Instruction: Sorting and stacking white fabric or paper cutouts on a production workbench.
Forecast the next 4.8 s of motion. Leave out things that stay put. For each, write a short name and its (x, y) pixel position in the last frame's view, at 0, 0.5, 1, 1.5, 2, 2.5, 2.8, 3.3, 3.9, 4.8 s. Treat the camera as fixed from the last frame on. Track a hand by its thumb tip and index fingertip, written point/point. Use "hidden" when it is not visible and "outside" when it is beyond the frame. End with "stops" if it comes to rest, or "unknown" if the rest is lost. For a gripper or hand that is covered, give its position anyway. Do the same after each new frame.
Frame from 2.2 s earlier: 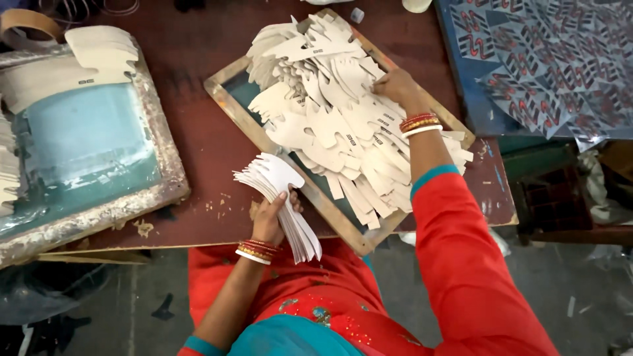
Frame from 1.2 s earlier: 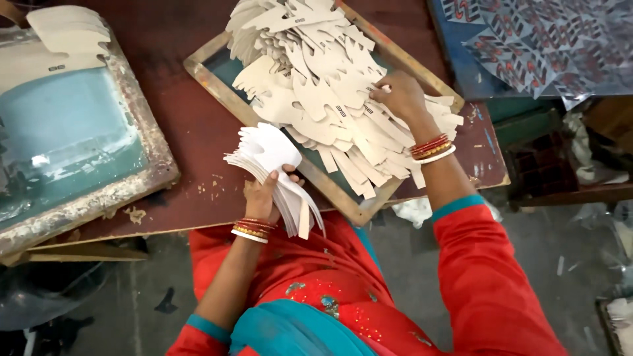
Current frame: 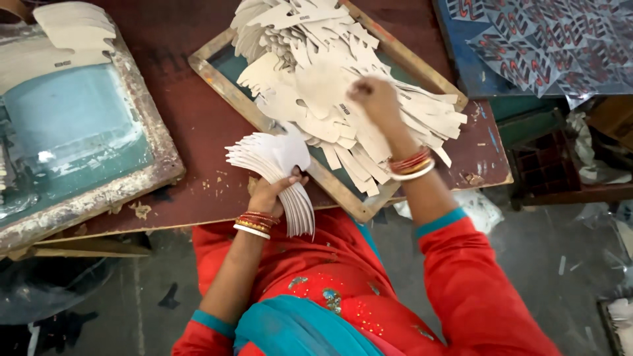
thick stack of white cutouts: (279, 172) (276, 173) (269, 176) (267, 178) (267, 175) (262, 170) (263, 175) (257, 169) (267, 172) (258, 168)
left hand: (293, 180)/(291, 161) (289, 177)/(288, 162) (281, 173)/(282, 161) (277, 171)/(280, 160) (279, 171)/(280, 161) (275, 170)/(273, 157) (277, 173)/(275, 159) (274, 172)/(274, 158) (276, 170)/(281, 164) (272, 169)/(276, 157)
right hand: (350, 92)/(356, 86) (335, 99)/(341, 93) (314, 121)/(314, 120) (331, 76)/(336, 72) (359, 133)/(363, 124) (284, 180)/(281, 172) (284, 137)/(282, 125) (284, 179)/(268, 161) (374, 97)/(382, 92) (276, 180)/(270, 166)

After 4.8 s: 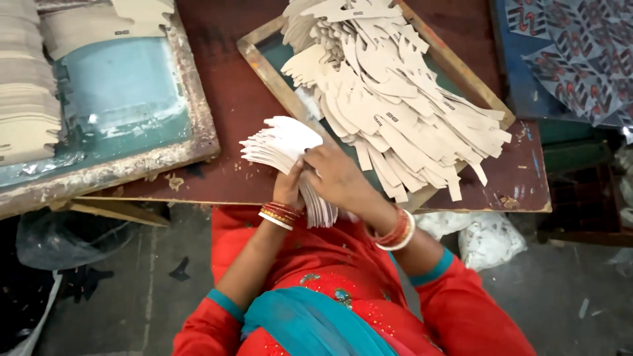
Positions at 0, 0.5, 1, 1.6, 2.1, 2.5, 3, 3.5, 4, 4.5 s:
thick stack of white cutouts: (291, 158) (280, 163) (250, 150) (239, 156) (242, 166) (240, 171) (243, 168) (252, 164) (245, 165) (248, 168)
left hand: (303, 161)/(307, 150) (284, 160)/(292, 150) (250, 166)/(248, 151) (259, 170)/(245, 148) (261, 182)/(247, 152) (274, 169)/(251, 149) (271, 173)/(255, 147) (254, 180)/(241, 151) (213, 198)/(210, 167) (230, 186)/(207, 159)
right hand: (308, 173)/(304, 157) (333, 171)/(343, 160) (316, 112)/(297, 110) (289, 157)/(281, 113) (290, 167)/(277, 120) (279, 171)/(270, 129) (285, 167)/(276, 111) (288, 165)/(284, 135) (299, 166)/(285, 130) (288, 168)/(283, 134)

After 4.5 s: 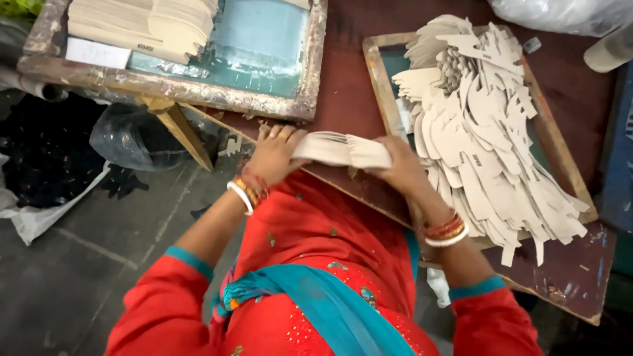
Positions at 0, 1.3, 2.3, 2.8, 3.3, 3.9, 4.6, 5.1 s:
thick stack of white cutouts: (332, 149) (336, 147) (325, 121) (314, 118) (302, 95) (281, 6) outside (291, 3)
left hand: (309, 156)/(304, 124) (356, 167)/(349, 140) (327, 143)/(317, 133) (320, 137)/(312, 131) (312, 123)/(300, 114) (300, 28)/(288, 15) (317, 9)/(301, 0) (308, 19)/(300, 17)
right hand: (366, 168)/(378, 137) (370, 162)/(382, 135) (416, 108)/(406, 103) unknown

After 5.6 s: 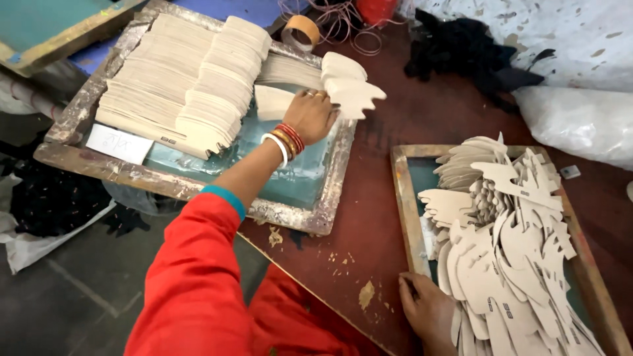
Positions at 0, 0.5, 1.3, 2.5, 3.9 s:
thick stack of white cutouts: (320, 100) (313, 96) (306, 95) (302, 98) (321, 122)
left hand: (335, 113)/(326, 110) (323, 108)/(314, 99) (320, 117)/(313, 101) (297, 100)/(297, 73) (360, 307)/(362, 300)
right hand: (403, 281)/(404, 275) (404, 283)/(405, 275) (402, 282)/(404, 275) (397, 274)/(399, 267) (470, 321)/(480, 322)

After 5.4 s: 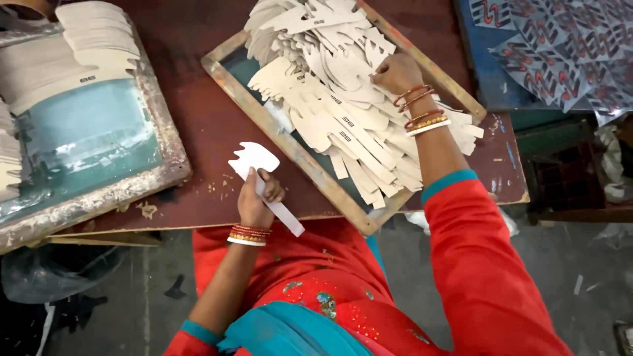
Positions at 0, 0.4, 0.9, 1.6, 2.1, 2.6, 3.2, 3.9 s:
left hand: (250, 168)/(265, 179) (252, 169)/(271, 173) (259, 168)/(268, 181) (257, 167)/(265, 184) (255, 167)/(266, 182) (267, 173)/(280, 172) (260, 167)/(273, 179) (262, 168)/(273, 181)
right hand: (372, 80)/(379, 76) (274, 169)/(278, 166) (385, 87)/(390, 84) (402, 73)/(403, 62) (388, 74)/(393, 67) (333, 91)/(331, 89) (418, 48)/(419, 46) (417, 72)/(419, 64)

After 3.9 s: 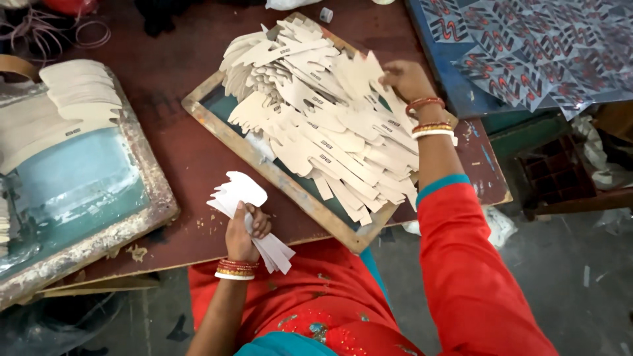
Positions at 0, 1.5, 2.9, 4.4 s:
thin stack of white cutouts: (251, 214) (247, 203) (239, 209) (236, 212)
left hand: (239, 202)/(252, 212) (245, 191)/(253, 196) (232, 197)/(243, 206) (235, 200)/(236, 201)
right hand: (379, 90)/(380, 83) (379, 126)/(386, 122) (358, 124)/(362, 113) (307, 148)/(309, 135)

